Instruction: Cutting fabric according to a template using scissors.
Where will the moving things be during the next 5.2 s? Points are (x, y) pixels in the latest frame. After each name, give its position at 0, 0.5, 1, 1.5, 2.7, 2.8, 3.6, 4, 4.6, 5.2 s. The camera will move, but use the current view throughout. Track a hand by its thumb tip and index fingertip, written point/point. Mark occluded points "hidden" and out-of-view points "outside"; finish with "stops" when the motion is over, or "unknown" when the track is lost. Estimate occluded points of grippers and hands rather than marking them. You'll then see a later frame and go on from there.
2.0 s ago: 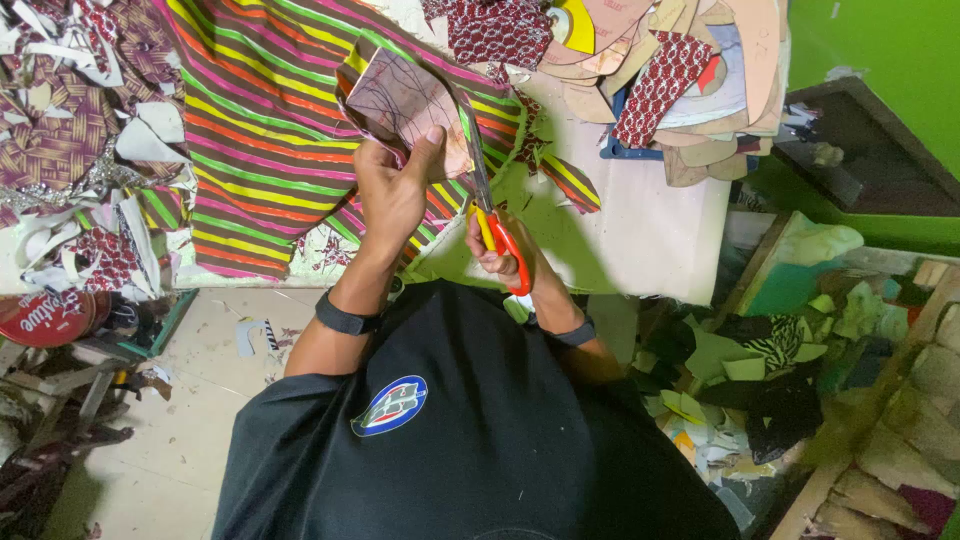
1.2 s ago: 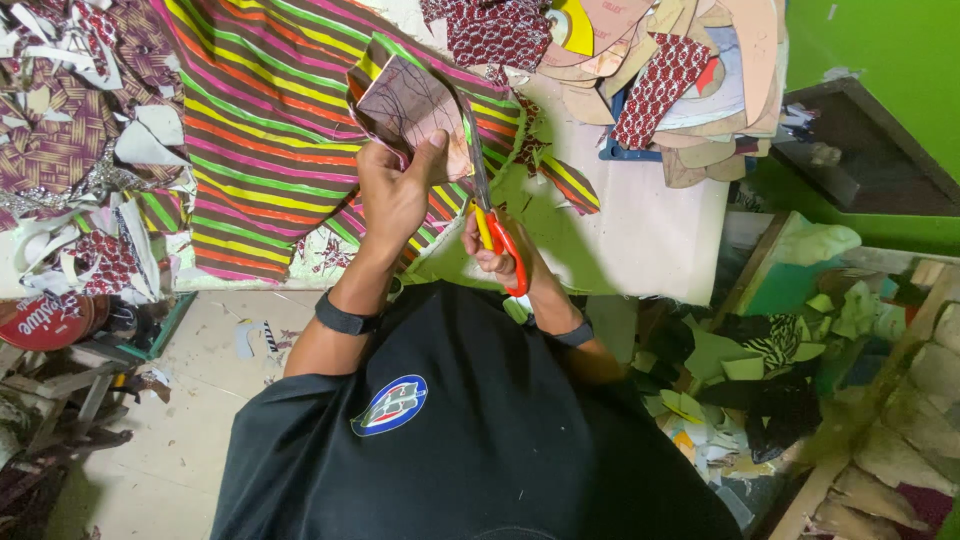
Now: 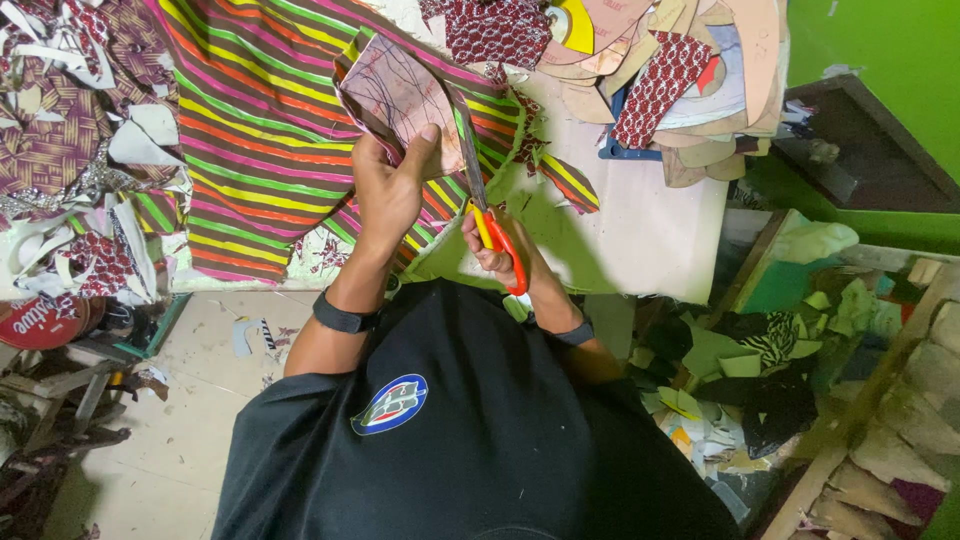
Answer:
scissors with orange and yellow handles: (480, 202) (481, 203) (481, 199) (485, 201) (482, 198) (483, 197) (486, 213) (503, 185) (524, 175) (458, 240)
pink template with striped fabric piece: (401, 102) (404, 105) (407, 104) (409, 106) (415, 109) (414, 108) (337, 82) (375, 116) (386, 132) (325, 107)
left hand: (430, 128)/(427, 121) (430, 130)/(432, 125) (434, 132)/(432, 128) (435, 132)/(433, 129) (438, 137)/(429, 154) (438, 137)/(433, 142) (377, 113)/(371, 108) (404, 144)/(401, 142) (413, 164)/(413, 148) (366, 146)/(367, 128)
right hand: (485, 261)/(468, 229) (485, 264)/(465, 227) (491, 261)/(469, 229) (481, 256)/(471, 230) (479, 252)/(469, 230) (488, 256)/(473, 226) (475, 252)/(482, 233) (493, 220)/(495, 214) (510, 205)/(511, 195) (471, 289)/(444, 266)

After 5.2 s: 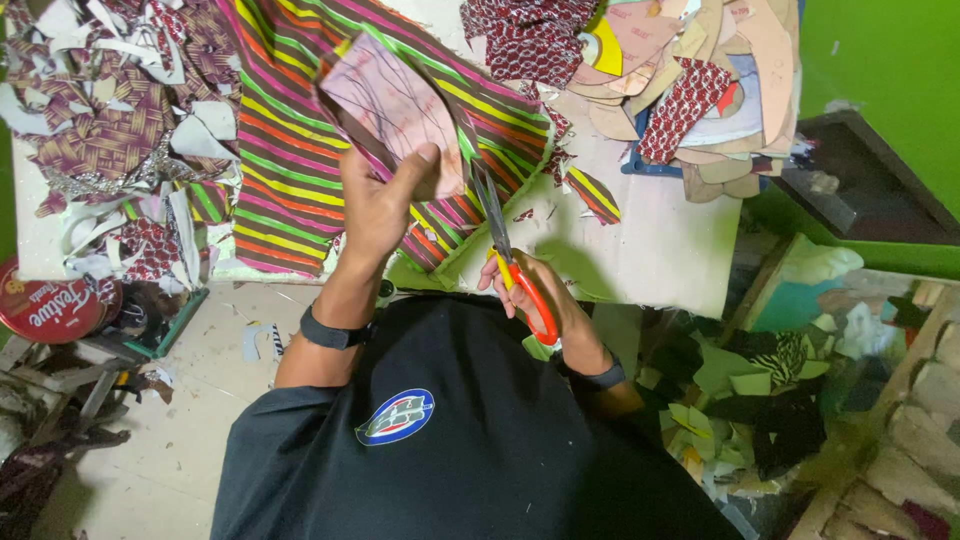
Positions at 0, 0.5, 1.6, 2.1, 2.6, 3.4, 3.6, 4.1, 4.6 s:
pink template with striped fabric piece: (393, 114) (418, 128) (422, 131) (423, 132) (422, 131) (427, 135) (427, 136) (429, 138) (432, 142)
left hand: (428, 151)/(429, 135) (444, 157)/(446, 146) (447, 160)/(448, 151) (448, 160)/(448, 151) (448, 158)/(450, 158) (451, 161)/(452, 158) (452, 162)/(453, 159) (455, 165)/(455, 169) (458, 168)/(459, 170)
right hand: (517, 291)/(485, 270) (490, 269)/(485, 258) (510, 282)/(481, 266) (493, 275)/(489, 262) (496, 273)/(489, 267) (491, 275)/(488, 263) (496, 278)/(485, 262) (485, 268)/(484, 259) (504, 282)/(485, 257)

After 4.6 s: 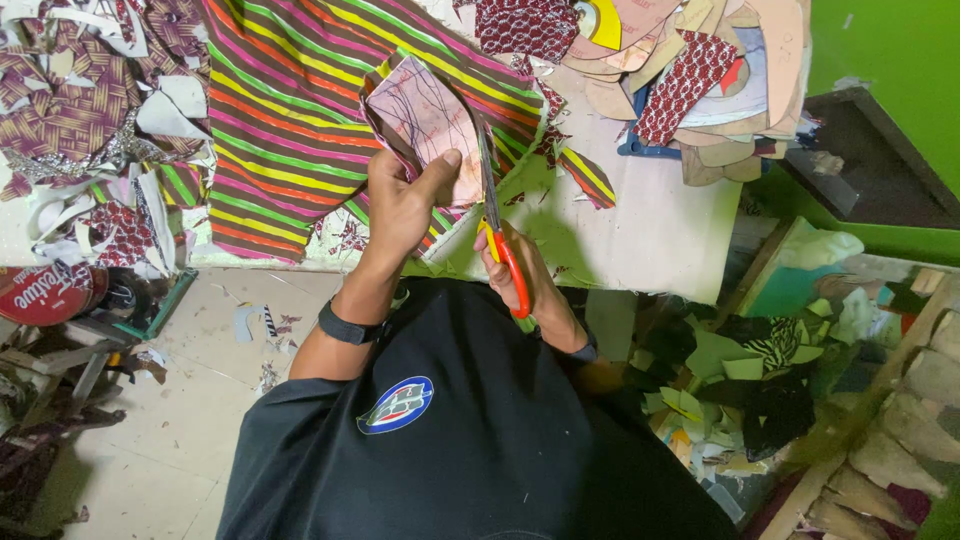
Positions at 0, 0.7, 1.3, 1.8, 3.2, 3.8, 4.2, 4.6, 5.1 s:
pink template with striped fabric piece: (426, 126) (430, 130) (430, 130) (423, 131) (429, 137) (436, 142) (440, 146) stops
left hand: (453, 154)/(454, 155) (454, 162)/(454, 165) (456, 164)/(461, 151) (452, 164)/(454, 152) (454, 170)/(457, 156) (459, 175)/(463, 159) stops

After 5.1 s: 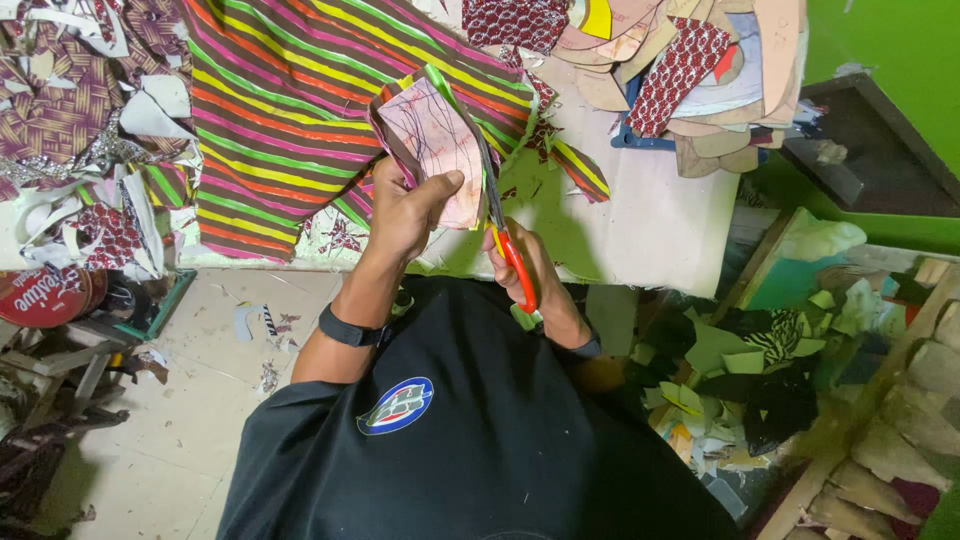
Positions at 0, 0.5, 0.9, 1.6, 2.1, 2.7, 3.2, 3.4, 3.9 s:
left hand: (457, 178)/(458, 162) (455, 183)/(456, 155) (452, 184)/(456, 143) (453, 186)/(457, 151) (451, 187)/(452, 147) (453, 189)/(457, 154) (455, 189)/(458, 156) (455, 192)/(460, 163) (455, 193)/(459, 167)

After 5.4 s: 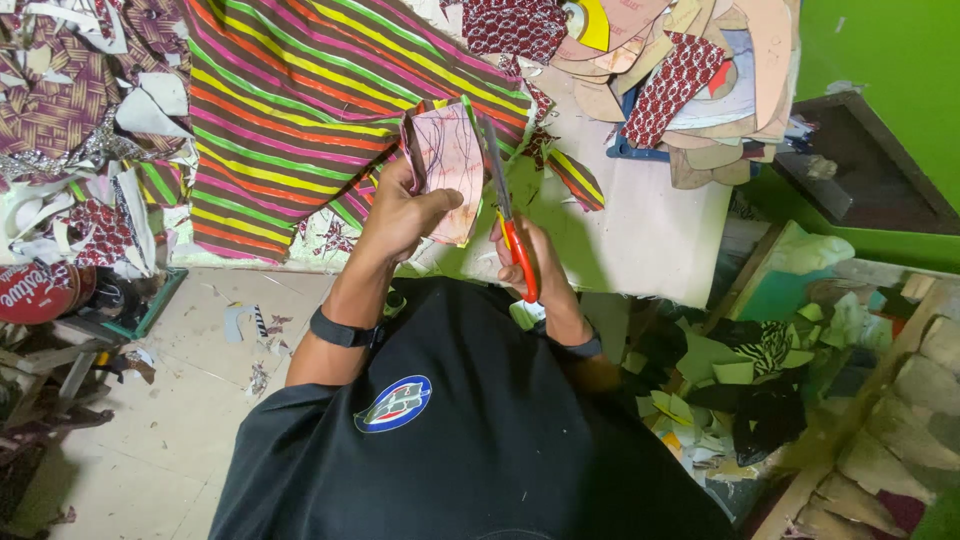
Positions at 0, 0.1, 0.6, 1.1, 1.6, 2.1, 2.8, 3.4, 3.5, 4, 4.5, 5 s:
scissors with orange and yellow handles: (506, 210) (511, 207) (546, 154) (530, 158) (525, 156) (502, 221) (491, 213) stops
pink template with striped fabric piece: (447, 166) (449, 166) (469, 178) (457, 192) (456, 189) (434, 176) stops
left hand: (458, 197)/(461, 167) (458, 198)/(462, 173) (479, 209)/(480, 193) (469, 187)/(473, 175) (469, 174)/(459, 147) (446, 158)/(439, 134) (451, 157)/(443, 135) stops
right hand: (502, 277)/(496, 238) (503, 270)/(499, 234) (498, 193)/(511, 178) (484, 200)/(502, 189) (481, 195)/(499, 187) (492, 279)/(487, 236) (479, 266)/(484, 238) (475, 270)/(485, 233) (475, 269)/(485, 238) (494, 243)/(483, 236) (482, 263)/(483, 241) (488, 242)/(490, 245)

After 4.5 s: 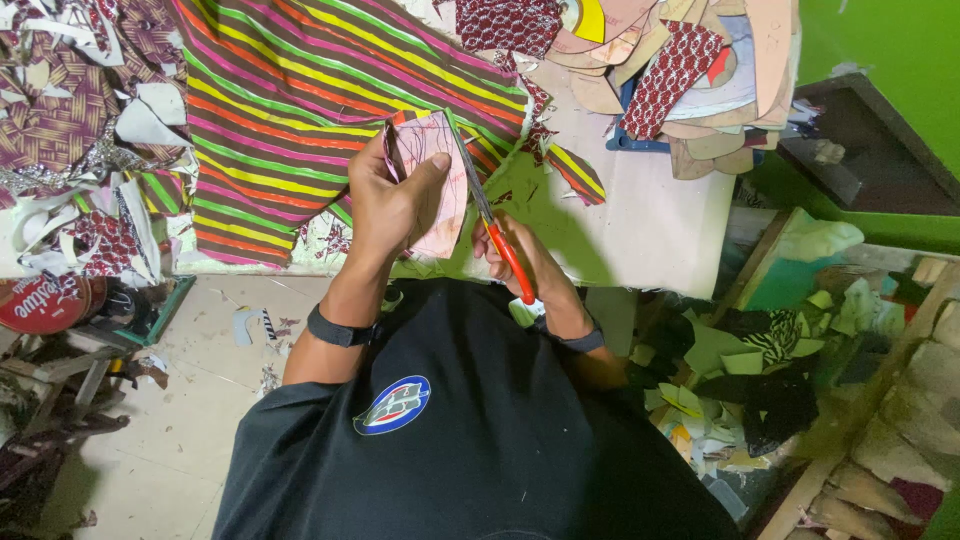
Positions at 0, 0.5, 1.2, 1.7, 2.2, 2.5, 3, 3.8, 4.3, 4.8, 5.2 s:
pink template with striped fabric piece: (429, 179) (430, 178) (429, 180) (432, 183) (432, 184) (434, 185) (434, 186) (435, 188) (438, 192) stops
right hand: (480, 262)/(480, 239) (486, 240)/(488, 243) (479, 265)/(483, 244) (481, 267)/(482, 242) (492, 277)/(483, 246) stops

